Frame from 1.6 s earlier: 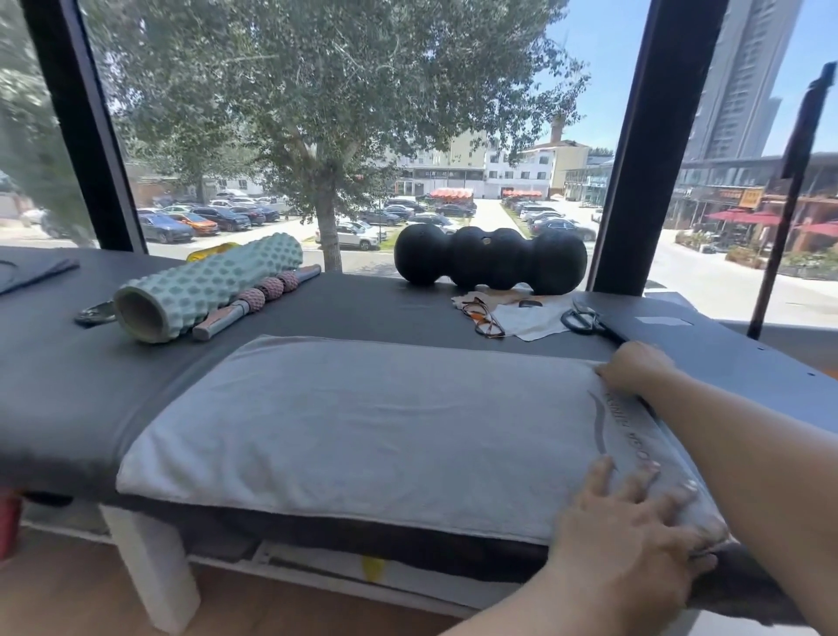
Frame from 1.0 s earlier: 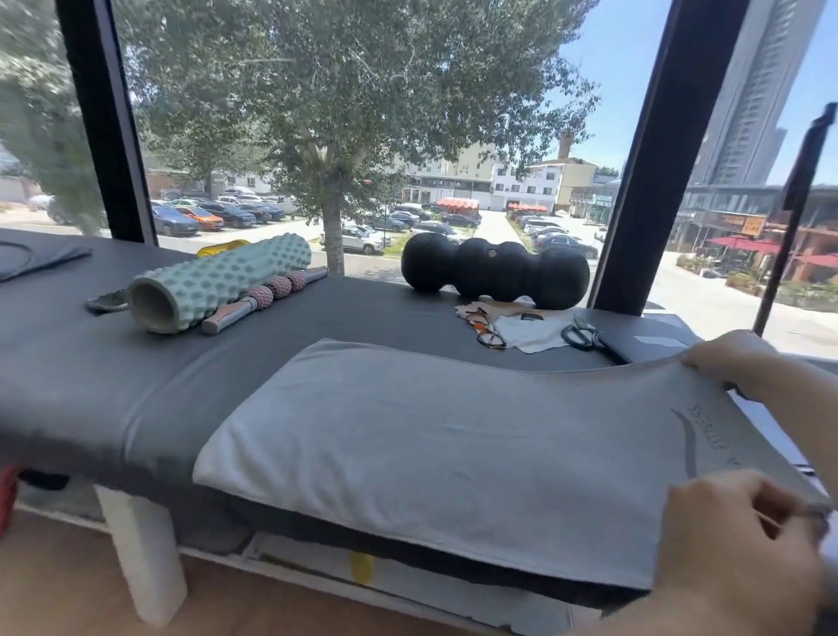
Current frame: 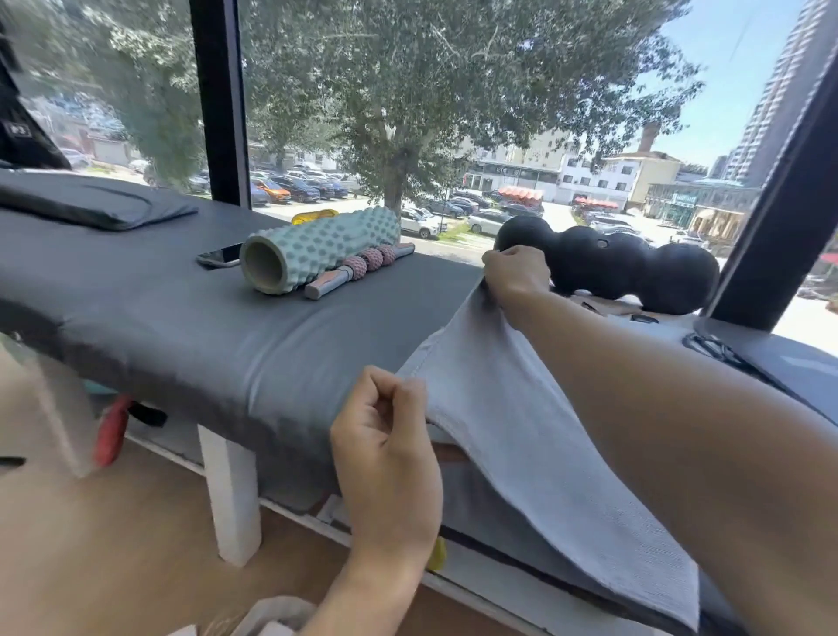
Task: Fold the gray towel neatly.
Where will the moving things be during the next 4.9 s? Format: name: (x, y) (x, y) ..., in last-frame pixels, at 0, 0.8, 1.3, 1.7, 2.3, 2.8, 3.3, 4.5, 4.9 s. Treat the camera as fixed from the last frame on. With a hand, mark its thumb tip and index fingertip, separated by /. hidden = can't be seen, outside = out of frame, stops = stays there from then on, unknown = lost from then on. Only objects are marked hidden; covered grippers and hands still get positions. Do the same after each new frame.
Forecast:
gray towel: (524, 439) (494, 451) (492, 433) (511, 429) (528, 433) (564, 435) (543, 451) (536, 442) (545, 455)
left hand: (412, 379)/(405, 426) (377, 438)/(361, 417) outside/(648, 567) (657, 605)/(654, 594) (709, 577)/(678, 575) (680, 495)/(660, 533) (489, 481)/(459, 518) (553, 585)/(548, 472) (463, 523)/(515, 471)
right hand: (492, 259)/(489, 268) (451, 333)/(446, 332) (583, 367)/(612, 376) (612, 364)/(633, 364) (647, 365)/(665, 373) (648, 310)/(655, 311) (524, 309)/(526, 313) (539, 363)/(545, 350) (604, 479)/(547, 437)

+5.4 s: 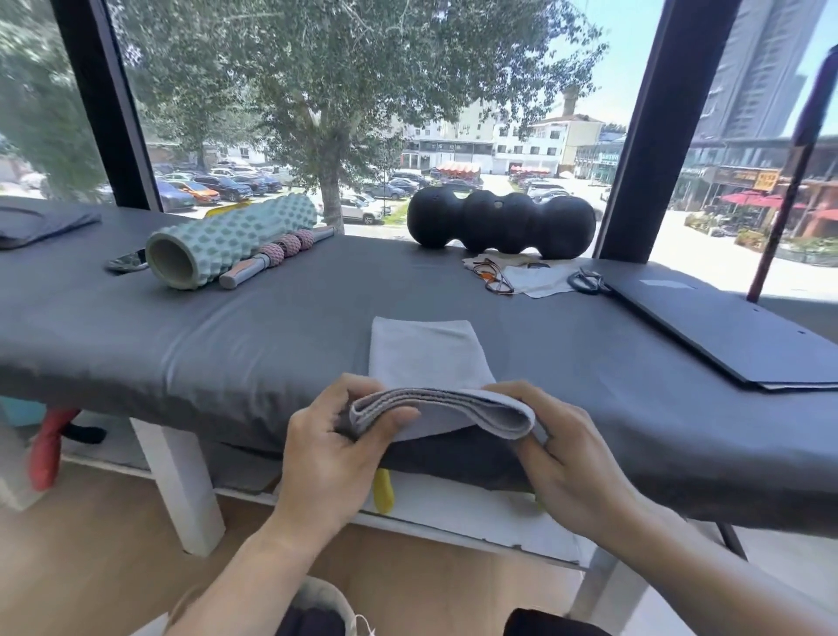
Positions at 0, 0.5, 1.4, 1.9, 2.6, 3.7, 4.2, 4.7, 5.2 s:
gray towel: (432, 380) (442, 376) (432, 368) (434, 362) (429, 383) (427, 363) (422, 318) (425, 368) (425, 374)
left hand: (420, 418)/(399, 405) (409, 368)/(409, 403) (401, 329)/(373, 330) (412, 333)/(390, 307) (392, 425)/(397, 400) (405, 338)/(371, 340) (390, 337)/(380, 293) (402, 365)/(384, 378) (414, 353)/(408, 329)
right hand: (503, 411)/(473, 400) (492, 393)/(477, 397) (452, 321)/(479, 331) (461, 319)/(468, 314) (491, 431)/(458, 396) (449, 342)/(463, 346) (455, 343)/(472, 307) (455, 382)/(462, 382) (431, 355)/(426, 331)

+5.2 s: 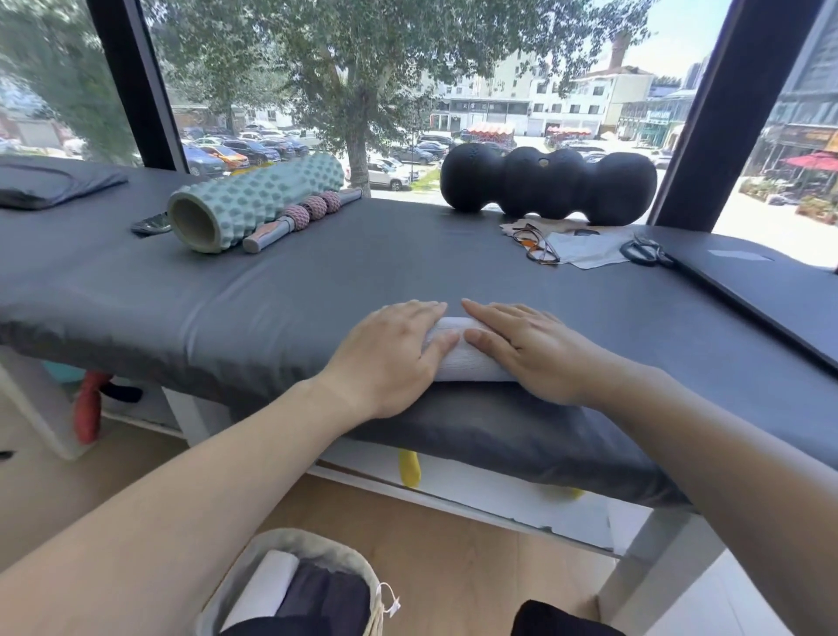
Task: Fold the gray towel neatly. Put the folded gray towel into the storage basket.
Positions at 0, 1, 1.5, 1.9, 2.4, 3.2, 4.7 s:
gray towel: (462, 351) (466, 348) (383, 374) (186, 409) (146, 536) (277, 592) (261, 601)
left hand: (451, 328)/(444, 300) (456, 347)/(436, 310) (385, 371)/(387, 344) (210, 404)/(220, 366) (141, 470)/(149, 483) (186, 538)/(186, 501) (165, 567)/(163, 536)
right hand: (471, 331)/(463, 302) (478, 338)/(498, 343) (365, 324)/(383, 271) (173, 408)/(183, 401) (130, 529)/(144, 519) (278, 586)/(287, 586) (233, 634)/(277, 549)

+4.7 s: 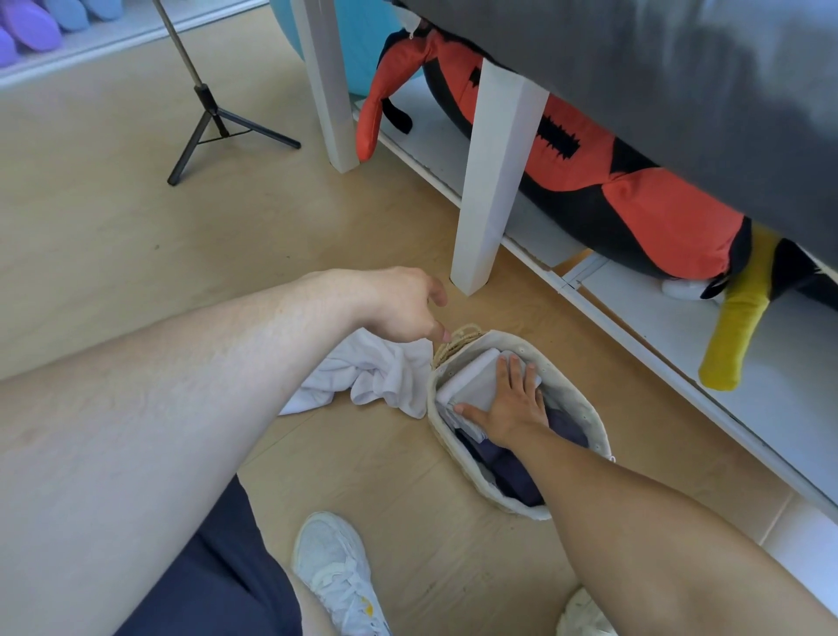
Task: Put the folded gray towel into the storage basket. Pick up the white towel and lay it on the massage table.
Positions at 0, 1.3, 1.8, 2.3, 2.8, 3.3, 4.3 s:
gray towel: (487, 393) (506, 400) (506, 400) (506, 400) (506, 400) (506, 400) hidden
white towel: (367, 371) (348, 372) (307, 389) (465, 464) hidden hidden outside
left hand: (450, 330)/(443, 293) (360, 340)/(356, 313) (345, 336)/(344, 300) (418, 285)/(440, 276) (690, 277)/(711, 311) outside outside
right hand: (455, 403)/(507, 354) (393, 388)/(394, 385) (357, 312)/(353, 317) (413, 275)/(451, 298) unknown

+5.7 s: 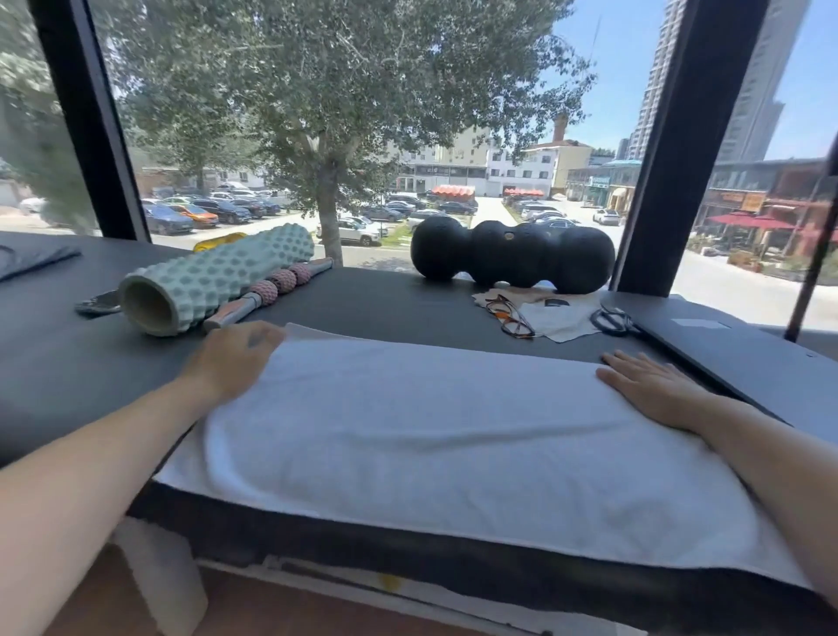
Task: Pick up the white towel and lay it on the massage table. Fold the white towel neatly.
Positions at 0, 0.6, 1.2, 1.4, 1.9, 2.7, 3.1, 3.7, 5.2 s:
white towel: (458, 439) (491, 432) (450, 433) (451, 433) (527, 443) (452, 437) (388, 443) (392, 447) (396, 453)
left hand: (286, 325)/(290, 336) (366, 410)/(364, 372) (821, 634)/(804, 582) (833, 571)/(815, 555) unknown
right hand: (599, 372)/(604, 356) (659, 368)/(653, 389) (656, 376)/(694, 393) (674, 377)/(687, 381) (786, 330)/(781, 324) (428, 267)/(415, 257) (350, 307)/(355, 304) (371, 336)/(382, 342) (393, 337)/(436, 350)

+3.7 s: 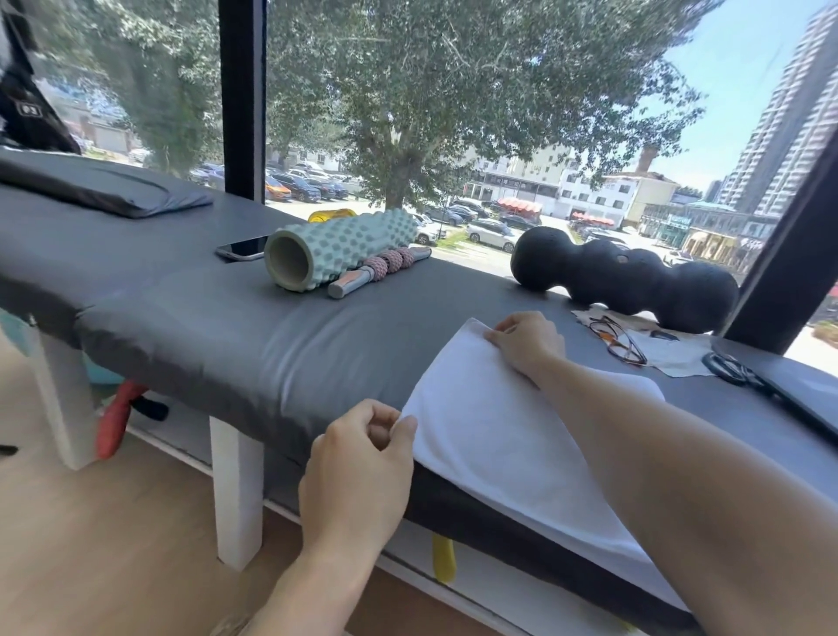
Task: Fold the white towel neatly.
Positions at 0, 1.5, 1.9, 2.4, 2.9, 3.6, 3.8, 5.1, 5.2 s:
white towel: (511, 439) (509, 446) (528, 429) (528, 433) (597, 455) (591, 468) (567, 473) (556, 457) (556, 460)
left hand: (409, 410)/(407, 427) (367, 423)/(364, 434) (615, 540)/(595, 456) (656, 591)/(670, 543) (785, 535)/(773, 586) (555, 500)/(529, 526) (503, 497)/(479, 530) (657, 609)/(635, 503) (657, 611)/(635, 504)
right hand: (485, 328)/(493, 337) (504, 335)/(540, 356) (586, 358)/(618, 380) (625, 384)/(665, 403) (722, 390)/(730, 376) (575, 316)/(564, 318) (552, 333)/(540, 331) (527, 376)/(516, 354) (526, 374)/(516, 352)

